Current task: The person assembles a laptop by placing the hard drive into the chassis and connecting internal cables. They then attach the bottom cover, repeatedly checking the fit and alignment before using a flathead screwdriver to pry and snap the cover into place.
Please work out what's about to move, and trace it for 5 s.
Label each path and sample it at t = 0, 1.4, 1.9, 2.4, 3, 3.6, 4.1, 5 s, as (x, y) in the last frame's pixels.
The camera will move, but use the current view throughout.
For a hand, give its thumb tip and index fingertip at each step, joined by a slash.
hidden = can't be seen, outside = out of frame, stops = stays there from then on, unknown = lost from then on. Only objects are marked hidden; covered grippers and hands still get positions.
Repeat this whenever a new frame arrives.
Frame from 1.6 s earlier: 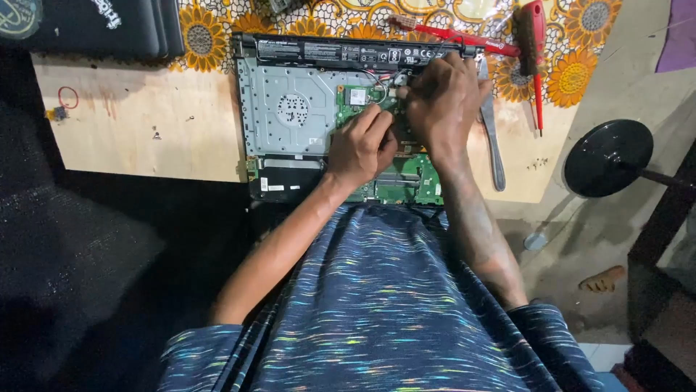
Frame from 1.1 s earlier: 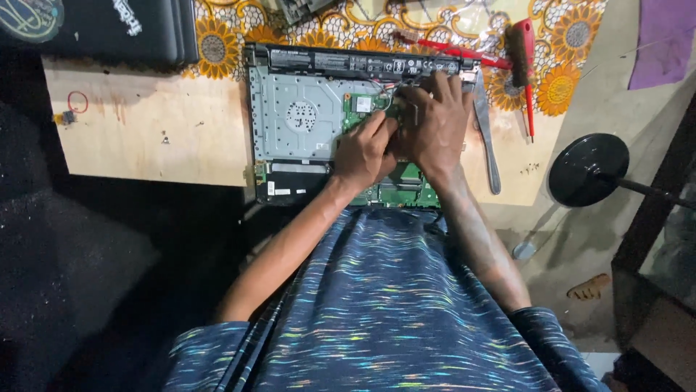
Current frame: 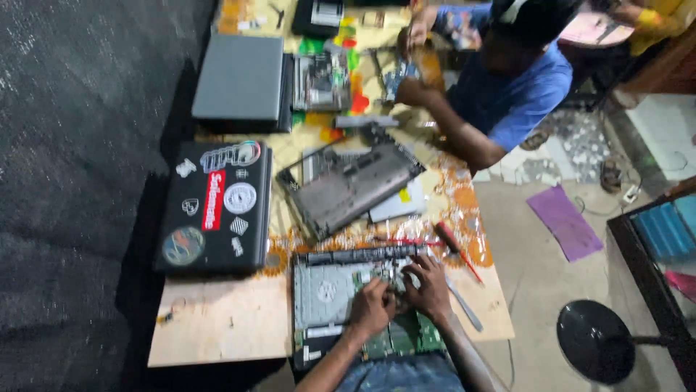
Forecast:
left hand: (391, 294)/(390, 296) (236, 322)/(236, 320) (238, 317)/(236, 318) (236, 326)/(228, 316) (233, 329)/(228, 317) (243, 312)/(240, 303) (307, 280)/(305, 270) (381, 254)/(370, 243)
right hand: (404, 277)/(403, 273) (497, 268)/(495, 284) (496, 266)/(496, 282) (498, 270)/(500, 288) (496, 270)/(501, 288) (494, 266)/(495, 282) stops

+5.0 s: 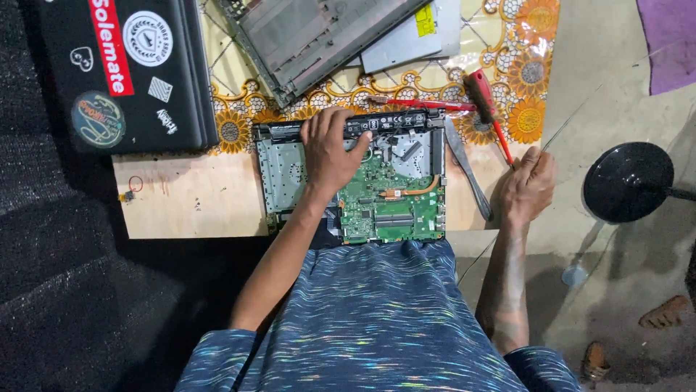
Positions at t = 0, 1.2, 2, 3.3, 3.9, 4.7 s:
left hand: (367, 134)/(354, 114) (423, 133)/(428, 129) (423, 143)/(429, 135) (401, 139)/(395, 142) (397, 138)/(411, 131) (377, 136)/(382, 134)
right hand: (540, 147)/(527, 164) (543, 147)/(531, 158) (542, 148)/(532, 157) (544, 149)/(532, 159) (528, 158)/(543, 150) (414, 146)/(417, 136)

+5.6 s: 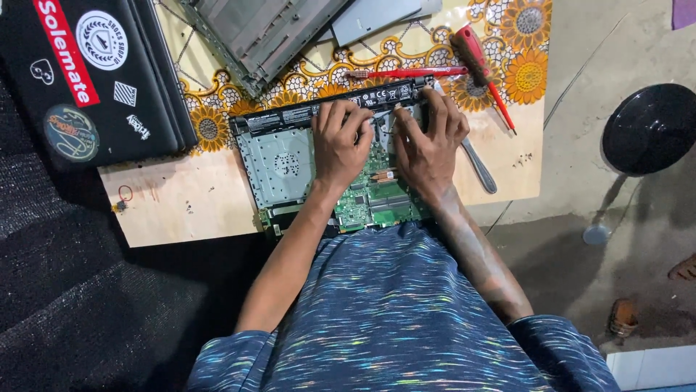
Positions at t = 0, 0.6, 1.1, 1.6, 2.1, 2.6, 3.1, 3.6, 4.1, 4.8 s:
gray laptop bottom cover: (261, 29) (261, 29) (261, 29) outside outside outside (52, 69) (56, 102) (56, 104) (70, 141)
silver optical drive with yellow label: (375, 14) (375, 14) (375, 14) (375, 14) (375, 14) (375, 14) (375, 14) (375, 14) outside (366, 11)
left hand: (363, 120)/(368, 119) (364, 125)/(364, 123) (268, 92)/(260, 84) (222, 57)/(216, 57) (230, 61)/(225, 57) (215, 46)/(229, 41) (91, 167)/(97, 164) (112, 191)/(117, 192) (123, 207)/(137, 197) (190, 201)/(192, 188)
right hand: (397, 123)/(397, 113) (418, 135)/(418, 126) (429, 145)/(426, 139) (433, 152)/(432, 145) (430, 153)/(427, 147) (428, 154)/(425, 148) (422, 152)/(420, 146) (406, 148)/(401, 141) (378, 37)/outside (385, 13)/(370, 13)

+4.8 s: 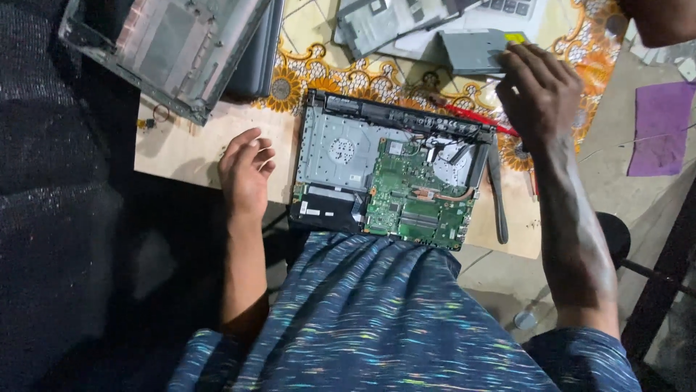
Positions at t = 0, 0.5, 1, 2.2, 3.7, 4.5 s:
silver optical drive with yellow label: (484, 52) (384, 144) (328, 144) (346, 144) (358, 140) (358, 138)
left hand: (257, 143)/(260, 132) (334, 156)/(347, 140) (298, 153)/(288, 121) (329, 159)/(309, 133) (368, 192)/(334, 135) (370, 192)/(335, 138)
right hand: (505, 60)/(496, 55) (407, 167)/(399, 163) (401, 189)/(400, 187) (417, 184)/(417, 181) (401, 187)/(400, 183) (398, 188)/(399, 183)

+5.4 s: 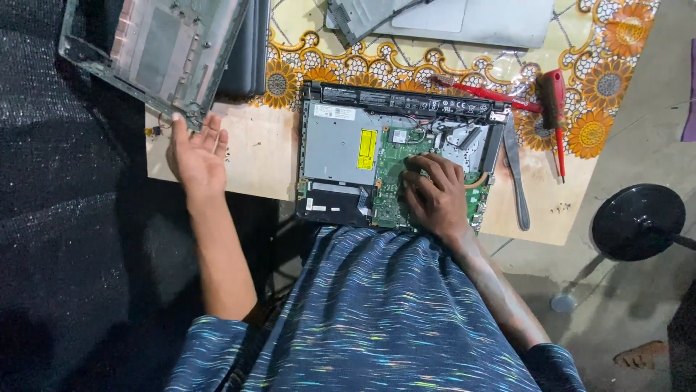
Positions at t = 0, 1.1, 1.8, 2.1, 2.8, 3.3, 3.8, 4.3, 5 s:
gray laptop bottom cover: (154, 38) (398, 51) (417, 172) (385, 178) (389, 171) (398, 169) (405, 174) stops
left hand: (179, 116)/(186, 122) (285, 145)/(278, 121) (276, 128)/(273, 98) (254, 103)/(273, 82) (401, 227)/(407, 224) (408, 238)/(405, 233) (418, 242)/(402, 233) (409, 233)/(410, 235) (412, 235)/(411, 229)
right hand: (405, 181)/(403, 176) (581, 141)/(567, 98) (581, 131)/(536, 105) (518, 149)/(524, 111) (498, 169)/(517, 140) (496, 172)/(519, 146) stops

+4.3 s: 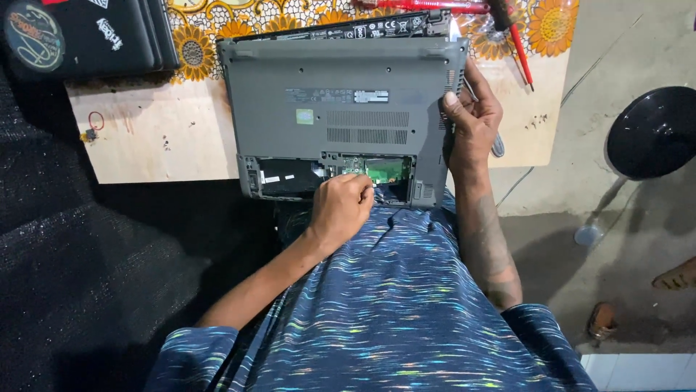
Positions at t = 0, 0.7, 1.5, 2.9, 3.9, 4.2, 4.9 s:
gray laptop bottom cover: (340, 120) (338, 117) (341, 114) (345, 113) (341, 115) (336, 118) (329, 110)
left hand: (368, 187)/(370, 189) (372, 189)/(371, 182) (369, 185)/(365, 189) (378, 180)/(374, 184) (379, 186)/(379, 179) (249, 148)/(208, 122) (267, 176)/(235, 156)
right hand: (443, 96)/(467, 59) (442, 92)/(467, 54) (442, 88)/(469, 53) (444, 84)/(469, 47) (443, 86)/(469, 49) (434, 85)/(465, 44) (425, 60)/(446, 24)

